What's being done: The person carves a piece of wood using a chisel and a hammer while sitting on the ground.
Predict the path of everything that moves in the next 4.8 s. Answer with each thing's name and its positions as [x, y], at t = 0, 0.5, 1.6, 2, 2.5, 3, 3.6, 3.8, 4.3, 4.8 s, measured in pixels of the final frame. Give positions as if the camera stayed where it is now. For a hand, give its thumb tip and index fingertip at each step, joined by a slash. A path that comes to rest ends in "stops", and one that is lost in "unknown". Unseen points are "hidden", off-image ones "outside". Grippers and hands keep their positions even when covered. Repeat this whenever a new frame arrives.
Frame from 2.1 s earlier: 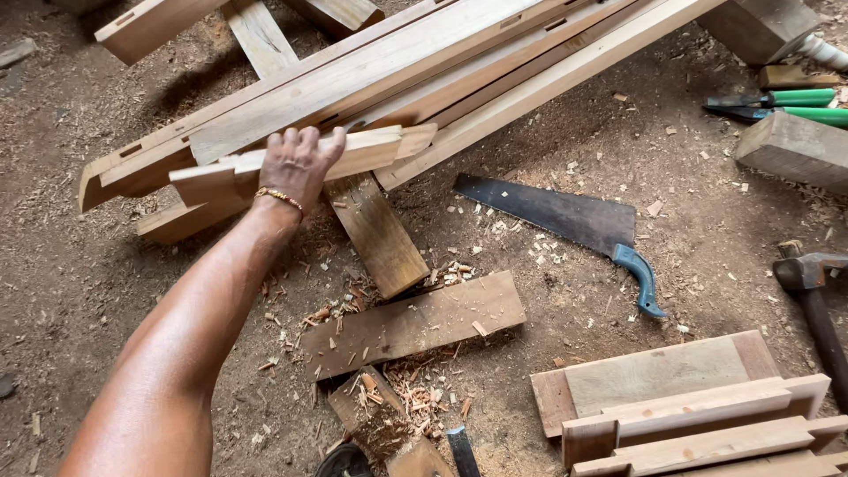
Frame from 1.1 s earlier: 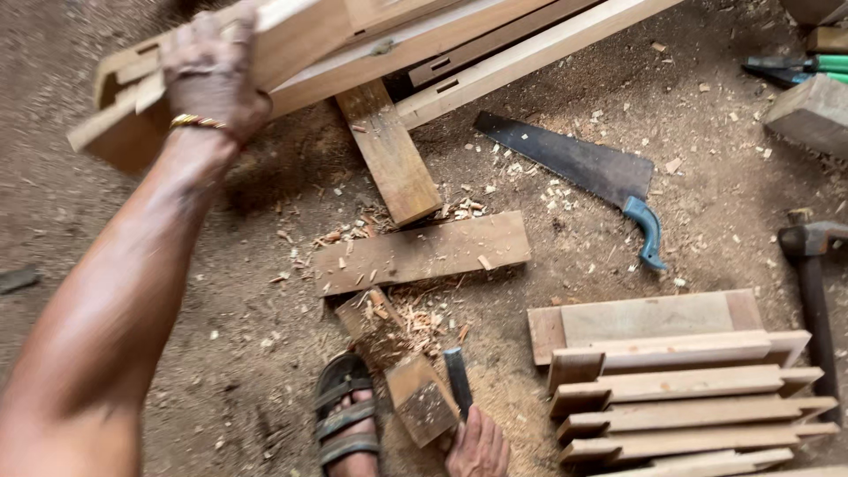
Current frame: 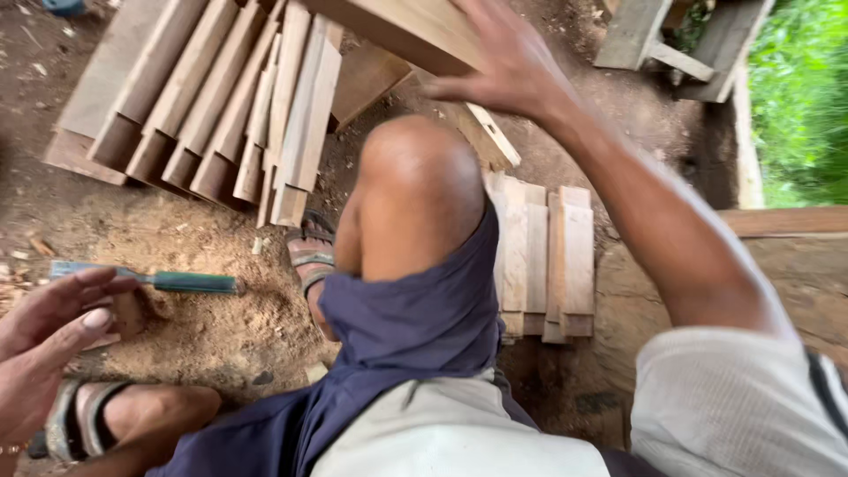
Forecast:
wooden rail with tenon ends: hidden hidden hidden outside outside outside [34, 444] [38, 438] [49, 440] [69, 440]
green-handled chisel: [148, 278] [148, 278] [148, 278] [148, 278] [148, 278] [175, 295] [192, 292] [161, 292] [199, 314] [205, 311]
left hand: [94, 310]/[103, 268] [59, 317]/[61, 308] [34, 365]/[34, 349] [17, 430]/[18, 388] outside outside [97, 462]/[66, 411] [99, 463]/[69, 410] [113, 460]/[79, 410] [142, 440]/[80, 430]

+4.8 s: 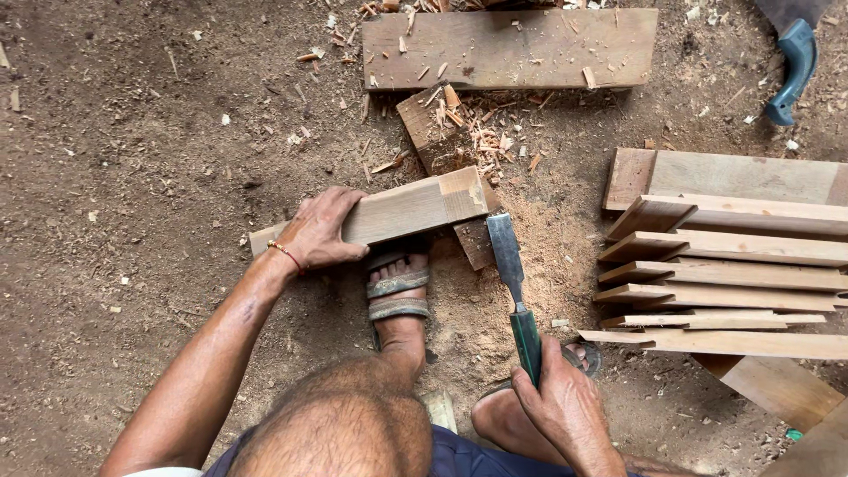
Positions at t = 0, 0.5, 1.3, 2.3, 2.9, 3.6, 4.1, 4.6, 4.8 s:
wooden rail with tenon ends: [371, 219] [357, 226] [354, 206] [355, 210] [355, 223] stops
green-handled chisel: [519, 306] [523, 297] [529, 296] [536, 258] [557, 339] [590, 420] outside [528, 417] [508, 360]
left hand: [364, 254]/[363, 191] [367, 239]/[378, 196] [369, 217]/[394, 180] [396, 238]/[411, 170] [355, 233]/[355, 191] [310, 295]/[316, 254] [256, 431]/[269, 395] [329, 378]/[352, 345] [404, 357]/[436, 339]
right hand: [517, 369]/[541, 345] [519, 355]/[544, 329] [525, 351]/[553, 322] [556, 323]/[575, 274] [571, 419]/[599, 373] outside/[635, 460] outside outside/[579, 457] [525, 441]/[551, 393]

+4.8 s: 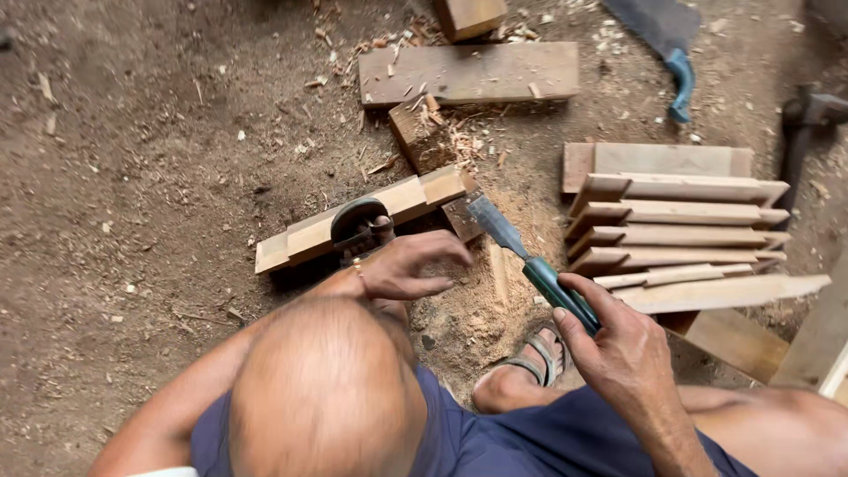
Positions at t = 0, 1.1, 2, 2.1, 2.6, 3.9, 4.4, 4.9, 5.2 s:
green-handled chisel: [529, 261] [516, 226] [496, 236] [497, 237] [493, 225] [509, 243] [509, 233] [493, 208] [522, 229]
left hand: [446, 287]/[470, 261] [530, 248]/[520, 231] [508, 279]/[512, 243] [507, 278]/[506, 247] [519, 272]/[514, 247] [525, 265]/[516, 253] [516, 259]/[514, 244] [511, 236]/[518, 222] [531, 253]/[542, 235]
right hand: [556, 313]/[565, 275] [542, 256]/[541, 227] [511, 271]/[510, 241] [513, 270]/[511, 241] [512, 260]/[511, 233] [518, 273]/[517, 242] [516, 261]/[514, 235] [508, 231]/[507, 203] [544, 262]/[551, 233]

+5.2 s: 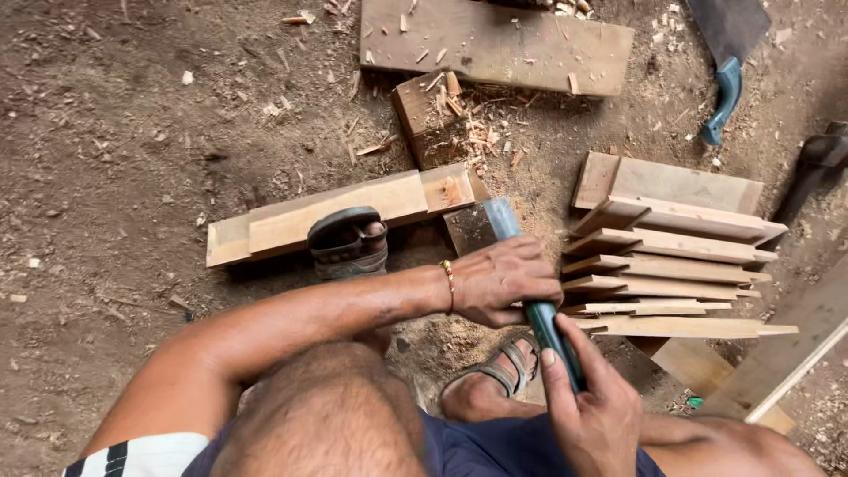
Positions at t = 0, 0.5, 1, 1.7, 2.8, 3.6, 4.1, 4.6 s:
green-handled chisel: [534, 294] [519, 302] [515, 300] [505, 291] [511, 290] [518, 286] [507, 292] [502, 297]
left hand: [534, 318]/[553, 305] [520, 326]/[537, 311] [516, 321]/[533, 304] [513, 312]/[513, 299] [519, 310]/[525, 294] [524, 307]/[534, 292] [512, 299]/[518, 289] [507, 313]/[517, 299]
right hand: [550, 353]/[568, 318] [539, 360]/[548, 324] [535, 351]/[542, 317] [516, 347]/[527, 309] [524, 332]/[531, 301] [534, 330]/[543, 301] [521, 334]/[530, 303] [515, 342]/[521, 312]

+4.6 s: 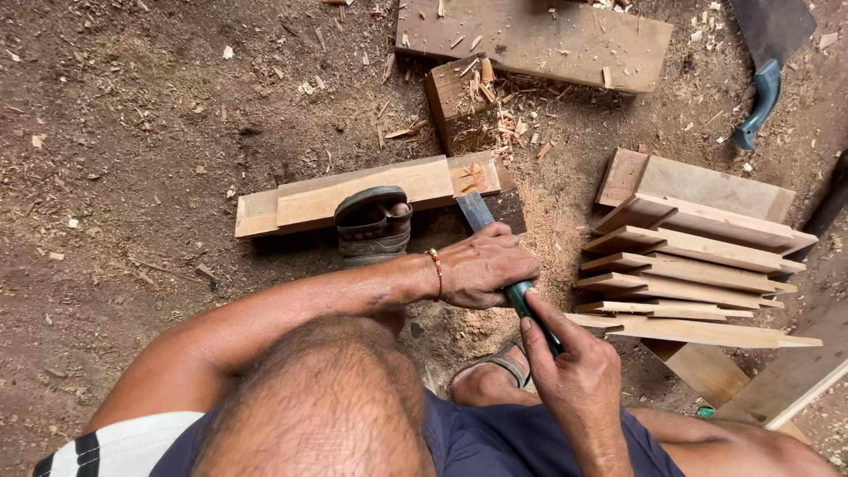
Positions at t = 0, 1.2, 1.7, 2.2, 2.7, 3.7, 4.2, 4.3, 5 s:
green-handled chisel: [511, 281] [495, 264] [493, 258] [485, 236] [494, 259] [480, 228] [501, 222] [511, 241] [495, 257]
left hand: [516, 298]/[527, 283] [501, 280]/[499, 268] [499, 271]/[503, 257] [495, 276]/[499, 264] [491, 258]/[498, 251] [496, 265]/[502, 247] [508, 245]/[514, 241] [518, 269]/[526, 267] [501, 303]/[512, 286]
right hand: [524, 326]/[531, 295] [494, 308]/[499, 272] [498, 305]/[500, 270] [498, 300]/[498, 265] [496, 303]/[495, 264] [497, 273]/[501, 244] [502, 275]/[514, 243] [514, 307]/[528, 272] [510, 316]/[518, 282]

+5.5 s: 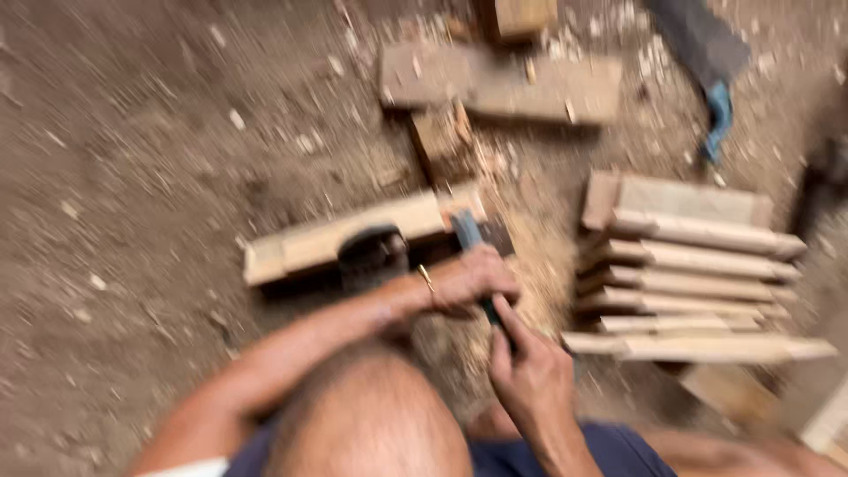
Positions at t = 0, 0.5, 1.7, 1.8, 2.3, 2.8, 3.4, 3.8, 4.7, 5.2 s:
wooden rail with tenon ends: [364, 232] [364, 232] [364, 232] [364, 232] [367, 202] [374, 180] [368, 181] [361, 209] [357, 217] [362, 207]
green-handled chisel: [485, 289] [491, 271] [474, 255] [482, 264] [551, 237] [511, 279] [514, 275] [515, 278] [513, 281] [517, 274]
left hand: [486, 297]/[502, 289] [500, 291]/[507, 285] [494, 290]/[497, 282] [488, 278]/[496, 266] [377, 176]/[369, 171] [384, 190]/[389, 161] [315, 236]/[352, 174] [304, 247]/[345, 198] [315, 194]/[345, 171] [419, 194]/[406, 196]
right hand: [497, 308]/[497, 284] [501, 305]/[504, 276] [489, 307]/[492, 272] [487, 294]/[490, 260] [555, 300]/[571, 264] [519, 333]/[537, 294] [517, 324]/[534, 287] [518, 329]/[535, 290] stops

